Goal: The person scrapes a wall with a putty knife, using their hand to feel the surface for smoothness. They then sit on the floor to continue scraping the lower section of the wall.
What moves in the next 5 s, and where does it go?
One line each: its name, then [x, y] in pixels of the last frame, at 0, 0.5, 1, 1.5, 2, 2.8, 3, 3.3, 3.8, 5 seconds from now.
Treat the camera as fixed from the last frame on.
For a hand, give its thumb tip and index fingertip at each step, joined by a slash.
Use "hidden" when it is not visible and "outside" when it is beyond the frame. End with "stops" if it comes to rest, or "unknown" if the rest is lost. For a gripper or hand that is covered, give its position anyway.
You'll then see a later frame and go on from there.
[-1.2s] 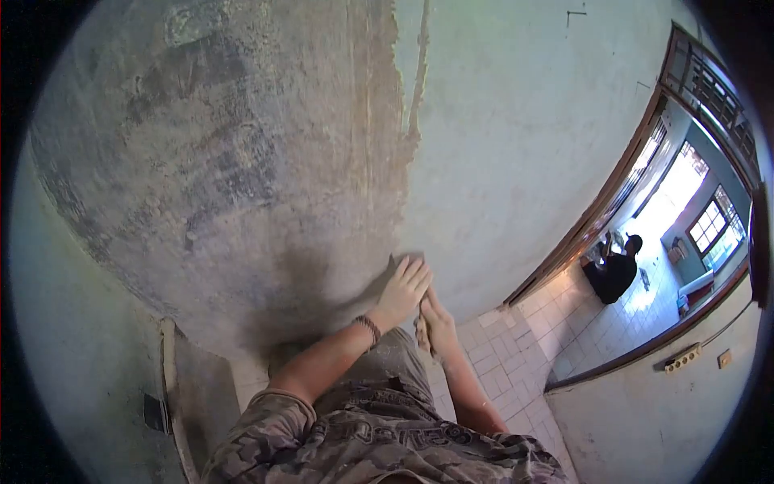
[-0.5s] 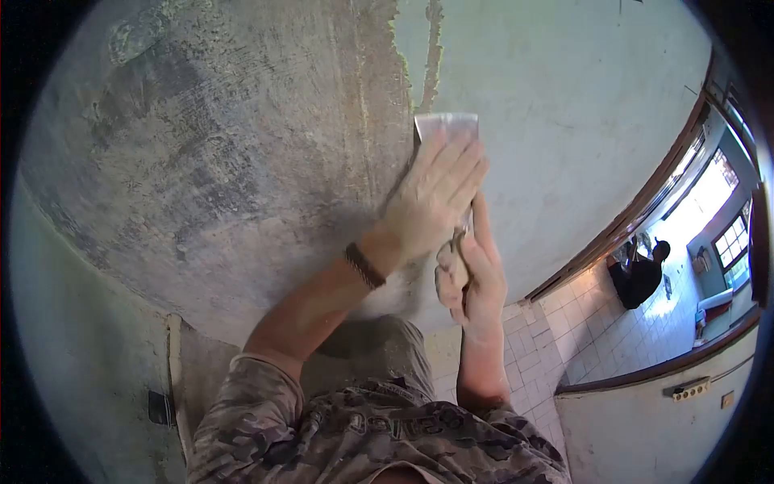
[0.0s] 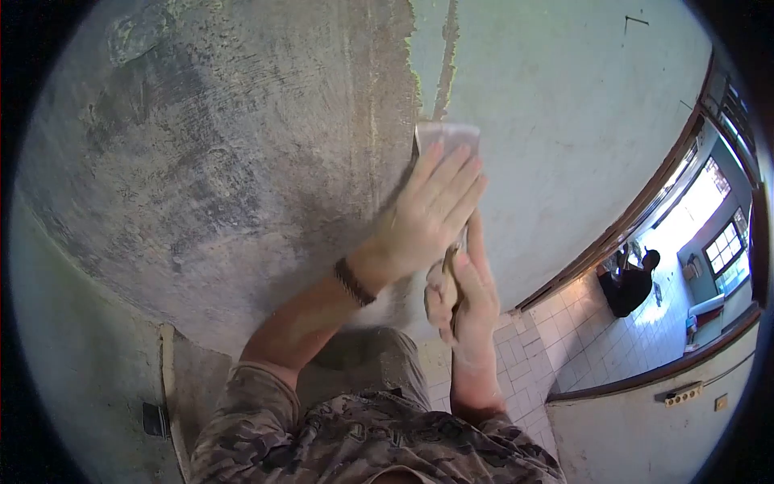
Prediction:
putty knife with wooden handle: [453, 227] [453, 245] [469, 214] [493, 149] [509, 107] [524, 49] [522, 57] outside outside hidden
left hand: [462, 212]/[482, 182] [458, 220]/[477, 189] [471, 192]/[489, 160] [490, 142]/[508, 103] [501, 101]/[522, 67] [521, 41]/[539, 18] [518, 37]/[536, 16] outside outside unknown
right hand: [464, 253]/[464, 215] [469, 258]/[469, 212] [479, 237]/[481, 194] [509, 188]/[503, 143] [532, 145]/[518, 104] [556, 79]/[533, 51] [556, 78]/[533, 47] outside unknown

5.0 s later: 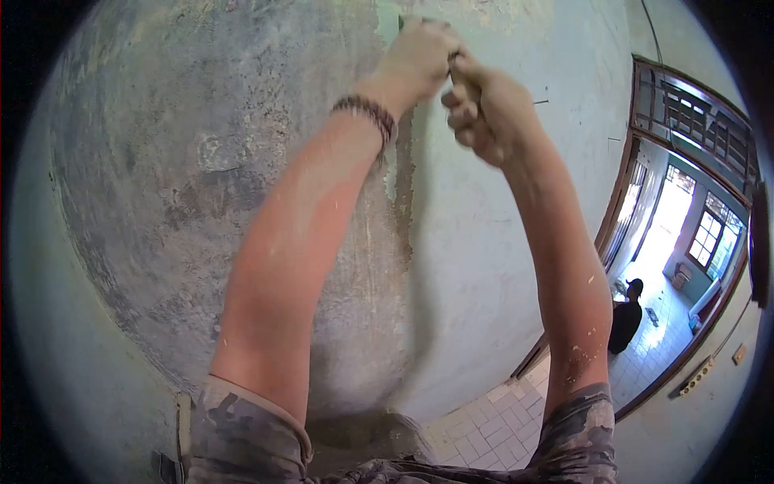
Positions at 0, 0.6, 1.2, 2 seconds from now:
putty knife with wooden handle: [449, 58] [427, 199] [368, 278] [369, 276]
left hand: [448, 66]/[456, 61] [430, 179]/[440, 154] [372, 261]/[387, 236] [366, 257]/[385, 233]
right hand: [459, 65]/[445, 66] [451, 271]/[463, 238] outside outside

